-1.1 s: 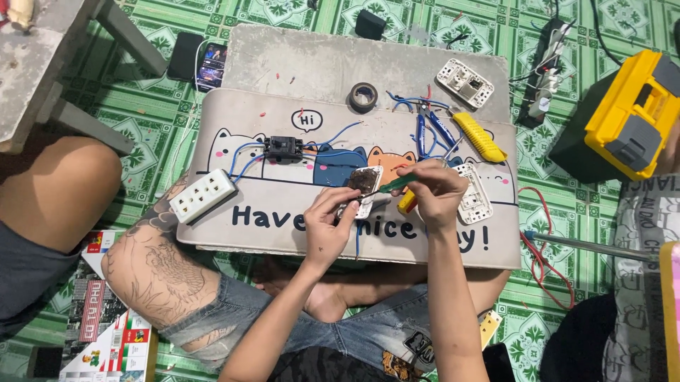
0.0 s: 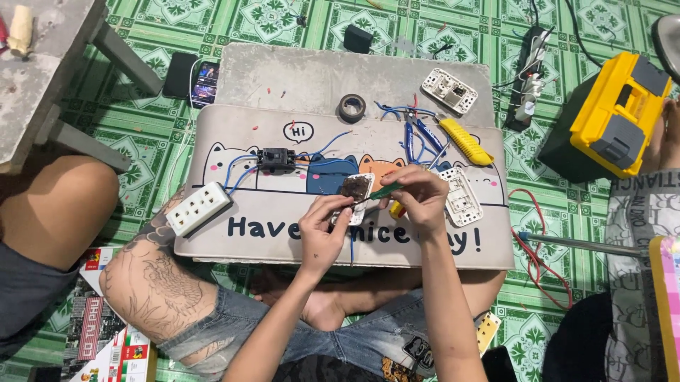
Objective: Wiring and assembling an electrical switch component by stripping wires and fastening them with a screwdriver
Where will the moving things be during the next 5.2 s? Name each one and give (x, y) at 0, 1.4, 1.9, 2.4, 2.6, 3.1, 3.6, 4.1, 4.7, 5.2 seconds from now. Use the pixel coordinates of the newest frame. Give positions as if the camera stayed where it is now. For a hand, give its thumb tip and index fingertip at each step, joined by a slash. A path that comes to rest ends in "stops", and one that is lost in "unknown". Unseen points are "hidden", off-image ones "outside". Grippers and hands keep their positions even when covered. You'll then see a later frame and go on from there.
white electrical switch with blue wire: (354, 196) (353, 196) (354, 195) (356, 197) (355, 197) (351, 197) (360, 203) (365, 207) stops
left hand: (349, 209)/(352, 199) (342, 207)/(348, 200) (345, 207)/(351, 200) (348, 210)/(351, 200) (346, 209)/(350, 201) (344, 209)/(348, 201) (361, 219)/(369, 210) (366, 222)/(370, 215) stops
right hand: (391, 194)/(399, 186) (390, 194)/(397, 185) (388, 191)/(399, 179) (393, 191)/(398, 181) (397, 190)/(399, 179) (397, 195)/(404, 184) (399, 226)/(393, 221) (392, 228)/(388, 226) (390, 229)/(388, 231) (394, 230)/(388, 232)

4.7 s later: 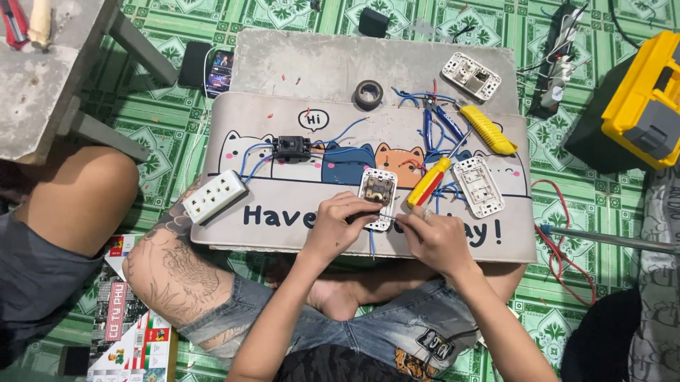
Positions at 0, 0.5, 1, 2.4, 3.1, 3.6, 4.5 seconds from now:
white electrical switch with blue wire: (377, 197) (376, 198) (376, 196) (374, 198) (373, 200) (373, 200) (374, 161)
short thin bare wire: (388, 216) (386, 217) (386, 215) (383, 215) (392, 172) (398, 141) hidden
left hand: (378, 213)/(383, 206) (379, 213)/(384, 208) (378, 212)/(383, 209) (378, 214)/(382, 209) (359, 213)/(360, 204) (335, 171)/(338, 166) (364, 132)/(365, 127)
right hand: (402, 221)/(400, 223) (406, 222)/(399, 224) (401, 221)/(397, 218) (394, 221)/(392, 216) (421, 197)/(417, 193) (409, 146)/(406, 143) (376, 202)/(385, 142)

